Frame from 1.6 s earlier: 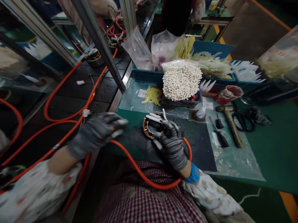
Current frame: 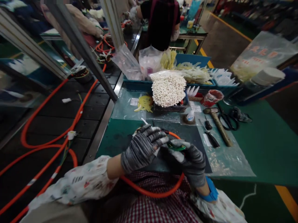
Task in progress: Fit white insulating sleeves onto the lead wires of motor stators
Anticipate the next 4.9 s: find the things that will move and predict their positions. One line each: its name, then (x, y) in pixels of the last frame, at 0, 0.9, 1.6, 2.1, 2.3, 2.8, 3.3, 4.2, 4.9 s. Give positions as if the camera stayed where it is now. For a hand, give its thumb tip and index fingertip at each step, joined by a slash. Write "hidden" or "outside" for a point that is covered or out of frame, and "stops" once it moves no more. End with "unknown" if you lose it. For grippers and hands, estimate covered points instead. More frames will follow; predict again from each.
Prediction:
motor stator with orange cable: (148, 141) (145, 142) (145, 142) (145, 142) (145, 142) (142, 139) (141, 146) (146, 147) (150, 147)
curved green circuit board: (177, 147) (170, 136) (166, 140) (163, 142) (154, 145) (139, 150) hidden hidden hidden
curved yellow insulating strip: hidden (137, 107) (169, 130) (163, 143) (162, 140) hidden hidden hidden hidden
left hand: (160, 144)/(169, 138) (134, 110)/(134, 105) (155, 135)/(161, 131) (161, 145)/(159, 136) (146, 125)/(144, 114) (147, 134)/(143, 130) (141, 148)/(133, 137) (144, 163)/(139, 136) (156, 166)/(145, 137)
right hand: (171, 148)/(172, 144) (165, 138)/(165, 137) (170, 128)/(163, 130) (158, 148)/(159, 144) (157, 146)/(157, 139) (138, 153)/(139, 147) (135, 160)/(133, 154) (151, 154)/(149, 142) (152, 159)/(149, 143)

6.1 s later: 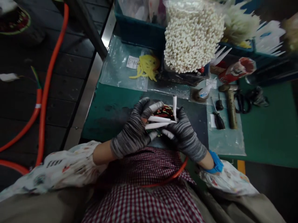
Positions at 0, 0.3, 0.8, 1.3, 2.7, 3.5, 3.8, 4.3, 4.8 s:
motor stator with orange cable: (161, 119) (152, 113) (152, 108) (151, 111) (148, 112) (152, 112) (150, 110) (150, 111) (149, 107)
curved green circuit board: hidden (145, 120) (149, 119) (152, 118) hidden hidden hidden (155, 118) (159, 110)
thin white cable tie: hidden hidden hidden hidden (157, 125) (160, 120) (163, 113) (169, 110) (170, 100)
left hand: (155, 129)/(162, 105) (151, 120)/(147, 89) (154, 125)/(156, 117) (153, 128)/(156, 117) (154, 124)/(157, 118) (152, 123)/(155, 121) (152, 125)/(154, 121) (144, 127)/(144, 121) (151, 120)/(152, 115)
right hand: (160, 129)/(155, 120) (155, 120)/(149, 117) (192, 80)/(199, 73) (238, 82)/(245, 85) (156, 119)/(153, 117) (150, 136)/(147, 136) (164, 101)/(161, 97) (150, 102)/(142, 84) (166, 64)/(166, 58)

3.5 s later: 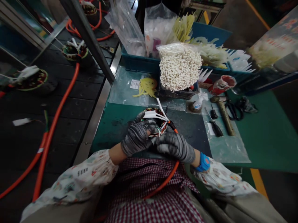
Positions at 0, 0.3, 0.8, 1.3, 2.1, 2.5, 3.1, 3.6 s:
curved green circuit board: hidden hidden (157, 128) (160, 121) (160, 123) (160, 123) hidden hidden
thin white cable tie: (162, 129) (163, 123) (169, 121) (169, 112) (170, 111) (170, 111) (170, 110) hidden
thin white cable tie: hidden hidden hidden hidden (169, 133) (161, 143) (156, 136) hidden
left hand: (155, 134)/(157, 131) (155, 135)/(157, 132) (147, 137)/(148, 132) (153, 130)/(154, 126) (153, 133)/(152, 128) stops
right hand: (154, 146)/(151, 146) (164, 113)/(161, 110) (152, 114)/(144, 100) (162, 83)/(162, 79) (188, 133)/(192, 135) (183, 162)/(169, 154) (152, 121)/(155, 121) (156, 121)/(155, 123)

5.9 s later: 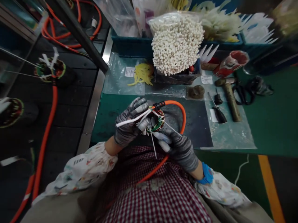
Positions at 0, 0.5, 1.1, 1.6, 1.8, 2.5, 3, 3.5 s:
motor stator with orange cable: (152, 120) (153, 125) (166, 116) (167, 113) (167, 113) (164, 115) (164, 113) (159, 118)
curved green circuit board: (158, 125) hidden hidden (167, 119) (168, 119) (170, 118) (170, 117) hidden
small white glue bottle: (162, 137) (163, 136) (180, 127) (186, 118) (187, 117) (209, 84) (203, 89) (203, 89)
thin white cable tie: (173, 129) (168, 132) (176, 120) (173, 132) (174, 131) (179, 129) (177, 132) hidden
thin white cable tie: (154, 145) (155, 148) (167, 141) (162, 141) (160, 141) (155, 142) (151, 140) (144, 145)
left hand: (148, 121)/(150, 108) (148, 127)/(149, 114) (176, 110)/(178, 105) (184, 100)/(182, 93) (184, 101)/(177, 95) (168, 118)/(176, 99) (165, 119)/(176, 104) (167, 119)/(169, 108)
right hand: (160, 140)/(157, 131) (155, 138)/(158, 139) (175, 124)/(180, 131) (180, 117)/(181, 118) (181, 116)/(182, 118) (207, 87)/(208, 80) (189, 114)/(186, 114) (168, 133)/(162, 129)

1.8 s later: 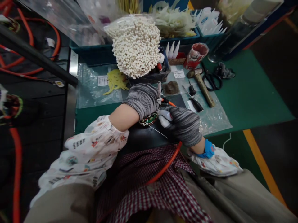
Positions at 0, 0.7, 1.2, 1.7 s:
motor stator with orange cable: (148, 114) (145, 117) (144, 115) (140, 121)
small white glue bottle: (165, 115) (179, 79) (173, 86) (173, 86)
thin white cable tie: (146, 144) (142, 146) (137, 145) (130, 152)
left hand: (160, 100)/(153, 95) (150, 119)/(153, 100) (147, 121)/(154, 104) (147, 121)/(146, 110)
right hand: (159, 114)/(162, 116) (178, 82)/(178, 75) (165, 112)/(164, 112) (154, 133)/(147, 131)

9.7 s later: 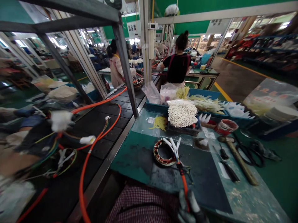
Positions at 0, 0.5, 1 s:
right hand: (189, 208)/(170, 196) (205, 179)/(198, 181) (164, 167)/(163, 157)

